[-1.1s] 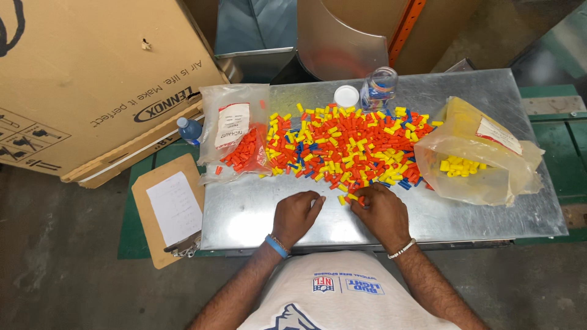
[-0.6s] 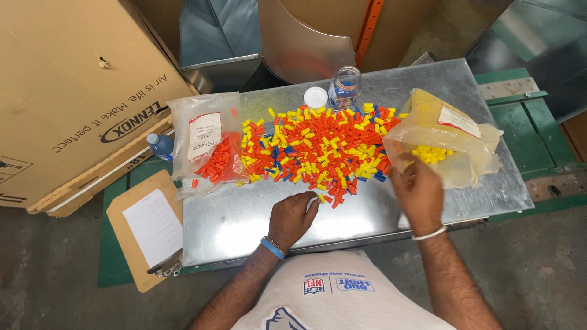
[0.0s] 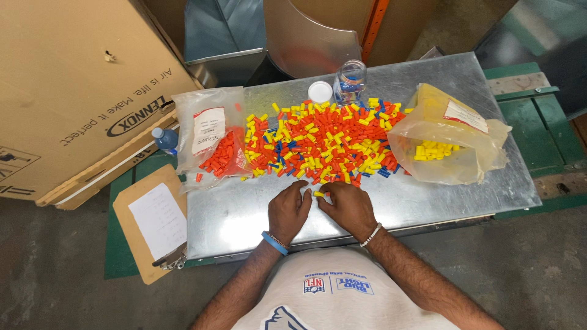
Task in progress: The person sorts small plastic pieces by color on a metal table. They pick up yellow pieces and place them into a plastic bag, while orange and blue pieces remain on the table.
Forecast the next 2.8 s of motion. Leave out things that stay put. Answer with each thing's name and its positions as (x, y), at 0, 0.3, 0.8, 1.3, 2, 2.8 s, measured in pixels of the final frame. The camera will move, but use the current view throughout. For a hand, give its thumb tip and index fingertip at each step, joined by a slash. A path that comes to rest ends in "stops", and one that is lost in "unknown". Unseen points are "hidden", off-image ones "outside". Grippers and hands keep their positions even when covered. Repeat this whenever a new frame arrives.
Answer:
small yellow plastic piece: (318, 193) (401, 163) hidden hidden hidden hidden
left hand: (308, 191)/(308, 185) (308, 192)/(308, 186) (325, 202)/(326, 192) (273, 180)/(271, 174) (199, 171)/(196, 166) (185, 167)/(189, 172)
right hand: (320, 199)/(321, 189) (398, 170)/(406, 161) (351, 191)/(351, 185) (344, 193)/(343, 188) (323, 203)/(320, 197) (248, 170)/(244, 179)

